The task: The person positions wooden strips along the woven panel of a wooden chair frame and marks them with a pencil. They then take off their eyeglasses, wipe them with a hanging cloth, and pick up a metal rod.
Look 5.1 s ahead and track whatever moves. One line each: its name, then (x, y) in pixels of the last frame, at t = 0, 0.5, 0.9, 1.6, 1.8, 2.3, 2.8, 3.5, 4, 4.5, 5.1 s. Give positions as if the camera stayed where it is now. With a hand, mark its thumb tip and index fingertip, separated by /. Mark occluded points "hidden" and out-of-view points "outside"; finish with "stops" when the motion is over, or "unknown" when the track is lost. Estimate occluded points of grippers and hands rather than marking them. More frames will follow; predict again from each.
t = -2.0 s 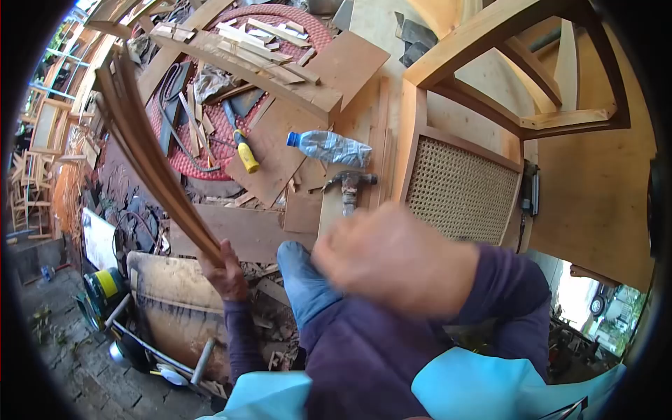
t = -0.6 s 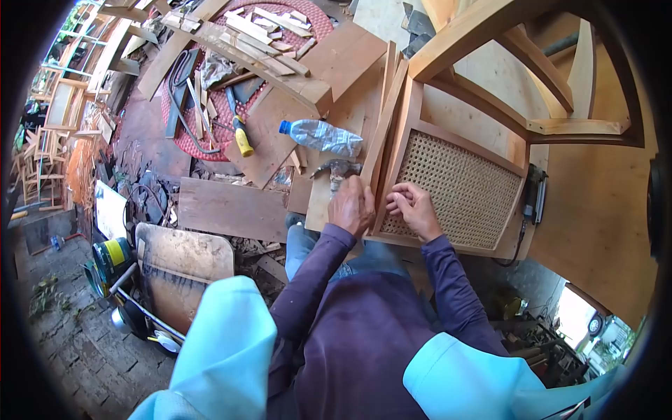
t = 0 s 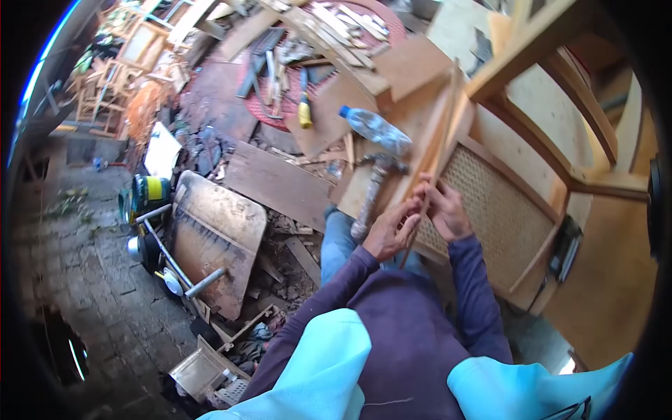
bundle of thin wooden strips: (433, 147) (424, 162) stops
thin curved wooden strip: (436, 168) (502, 128) (494, 166) (485, 174) (483, 194) (508, 176) (539, 242) (521, 223) (506, 211) (505, 184) (510, 185)
short yellow pencil: hidden hidden hidden hidden hidden (368, 157) (452, 241) (461, 247) (417, 161) (429, 149) hidden
metal-framed hacksaw: (266, 82) (266, 82) (266, 82) (279, 66) stops
left hand: (417, 216)/(416, 204) (262, 109)/(261, 109) (264, 105)/(260, 115) (280, 104)/(271, 104) (277, 107)/(273, 106) (371, 169)/(370, 171) (456, 247)/(451, 249) (464, 249)/(465, 246) (425, 167)/(425, 152) (433, 156)/(429, 140) (464, 161)/(448, 137)
right hand: (429, 188)/(423, 177) (497, 199)/(496, 181) (499, 228)/(501, 214) (495, 228)/(499, 213) (498, 231)/(503, 213) (516, 230)/(523, 219) (547, 243)/(540, 229) (532, 243)/(529, 233) (517, 227)/(520, 219) (521, 202)/(526, 192) (521, 203)/(525, 194)

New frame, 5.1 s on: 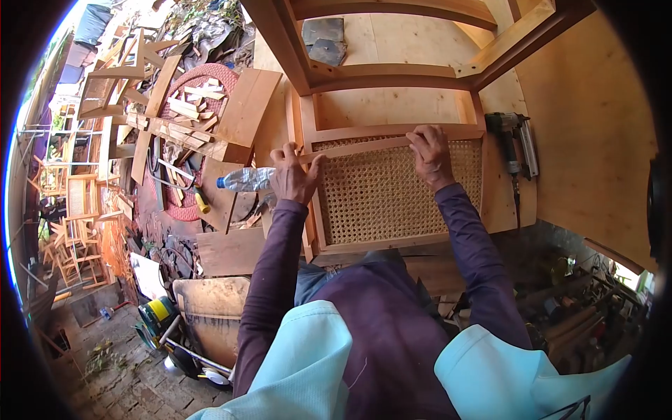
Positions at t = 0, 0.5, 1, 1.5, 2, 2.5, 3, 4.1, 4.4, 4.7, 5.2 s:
thin curved wooden strip: (386, 142) (399, 144) (399, 138) (399, 137) (397, 138) (392, 141) (395, 156) (403, 149) (403, 150) (404, 150) (395, 139)
left hand: (323, 157)/(297, 147) (316, 155)/(297, 161) (312, 145)/(293, 147) (312, 146)/(292, 151) (312, 147)/(295, 154) (312, 147)/(296, 151) (306, 157)/(296, 156) (322, 141)/(305, 146) (323, 143)/(305, 146) (314, 156)/(308, 153) (290, 145)/(297, 144)
right hand: (415, 147)/(410, 136) (414, 147)/(411, 140) (417, 144)/(422, 137) (478, 135)/(481, 120) (469, 152)/(473, 134) (399, 150)/(399, 132) (422, 164)/(420, 153) (426, 159)/(425, 149) (427, 158)/(425, 149) (428, 158)/(427, 150) (423, 147)/(420, 136)

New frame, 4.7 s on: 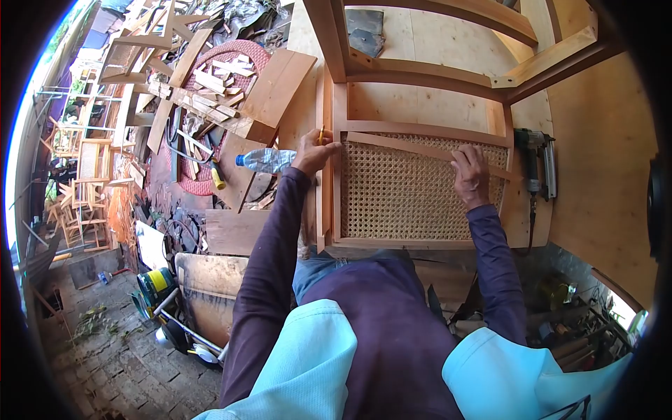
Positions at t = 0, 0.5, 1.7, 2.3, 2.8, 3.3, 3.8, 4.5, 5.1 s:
thin curved wooden strip: (433, 152) (428, 140) (426, 139) (423, 139) (413, 136) (414, 137) (407, 135) (401, 134) (398, 135)
short yellow pencil: (320, 136) hidden (311, 131) (311, 135) (312, 133) (285, 118) (303, 137) (322, 134) (322, 133)
left hand: (341, 145)/(334, 141) (320, 130)/(327, 130) (329, 130)/(328, 130) (328, 131)/(327, 131) (331, 130)/(329, 130) (287, 129)/(293, 132) (305, 134)/(313, 130) (329, 132)/(330, 125) (330, 132)/(330, 124)
right hand: (455, 164)/(456, 155) (453, 152)/(451, 140) (453, 148)/(452, 140) (397, 148)/(399, 123) (401, 142)/(404, 132) (401, 143)/(404, 132) (401, 140)/(403, 130) stops

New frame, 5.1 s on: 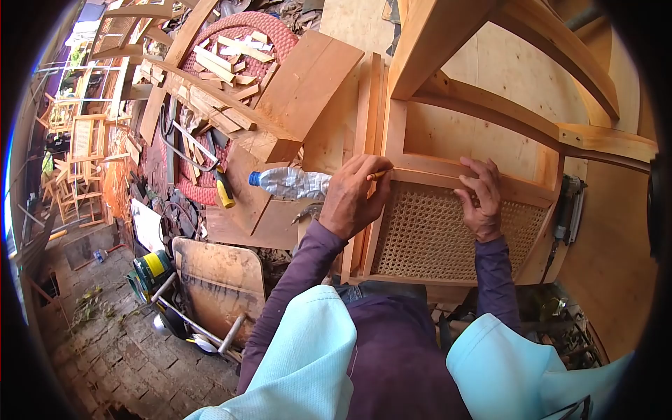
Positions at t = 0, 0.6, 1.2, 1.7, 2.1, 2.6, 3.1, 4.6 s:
short yellow pencil: (376, 175) (369, 185) (332, 274) (337, 265) (330, 271) (327, 268) (334, 274) (315, 305)
left hand: (386, 176)/(388, 166) (383, 187)/(383, 182) (335, 270)/(330, 268) (352, 267)/(351, 266) (345, 275)/(347, 269) (340, 271)/(341, 268) (340, 274)/(332, 267) (321, 303)/(337, 294)

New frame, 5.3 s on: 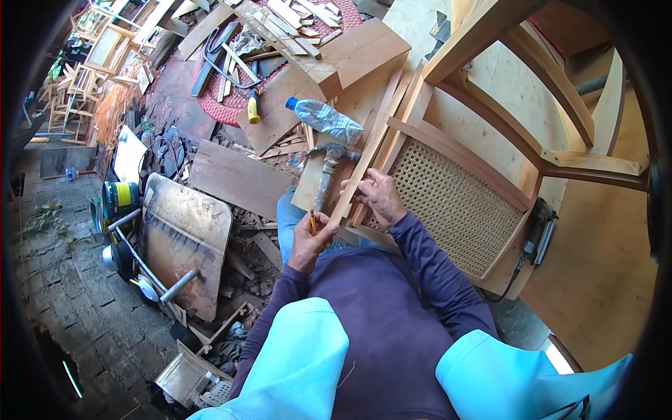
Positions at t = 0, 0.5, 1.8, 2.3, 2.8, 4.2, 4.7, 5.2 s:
thin curved wooden strip: (370, 152) (373, 148) (365, 125) (363, 129) (363, 129) (363, 129) (363, 129) hidden
short yellow pencil: (313, 222) (317, 223) (313, 207) (341, 218) (326, 232) (351, 232) (350, 218) (315, 250)
left hand: (337, 225)/(331, 223) (338, 224)/(337, 219) (325, 209)/(324, 207) (339, 218)/(332, 209) (337, 232)/(331, 236) (346, 228)/(341, 219) (352, 218)/(345, 215) (330, 247)/(330, 255)
right hand: (356, 180)/(352, 174) (359, 176)/(356, 173) (375, 206)/(370, 202) (386, 207)/(381, 203) (378, 203)/(374, 199) (395, 202)/(389, 198) (393, 203)/(388, 200) (370, 204)/(363, 203)

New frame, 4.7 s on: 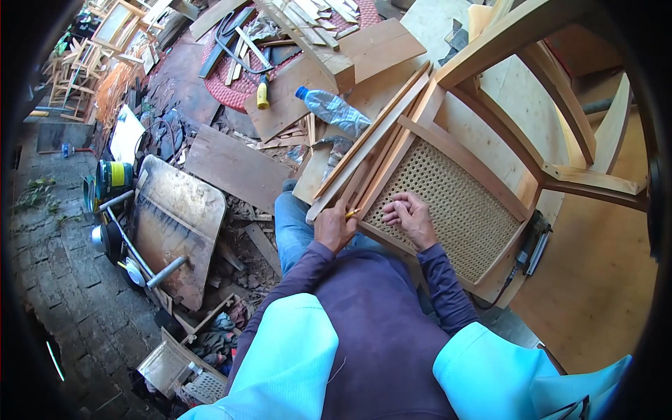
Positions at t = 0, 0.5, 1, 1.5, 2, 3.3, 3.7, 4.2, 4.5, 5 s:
thin curved wooden strip: hidden hidden (366, 167) (367, 170) (365, 177) (467, 237) (540, 262) (488, 182) (477, 185) (479, 262)
short yellow pencil: (352, 213) (315, 243) (316, 213) (341, 233) (315, 257) (366, 214) (394, 195) (356, 191) (361, 209) hidden
left hand: (353, 213)/(347, 210) (330, 241)/(330, 249) (318, 205)/(309, 208) (342, 231)/(330, 225) (323, 260)/(316, 254) (373, 226)/(378, 215) (406, 204)/(409, 194) (369, 193)/(368, 191) (372, 211)/(370, 210) (429, 261)/(441, 246)
right hand: (396, 202)/(392, 198) (375, 200)/(367, 199) (387, 205)/(380, 203) (382, 207)/(375, 205) (385, 207)/(377, 206) (486, 246)/(486, 231) (533, 268)/(537, 252) (486, 244)/(497, 231) (487, 247)/(494, 237) (496, 261)/(495, 261)

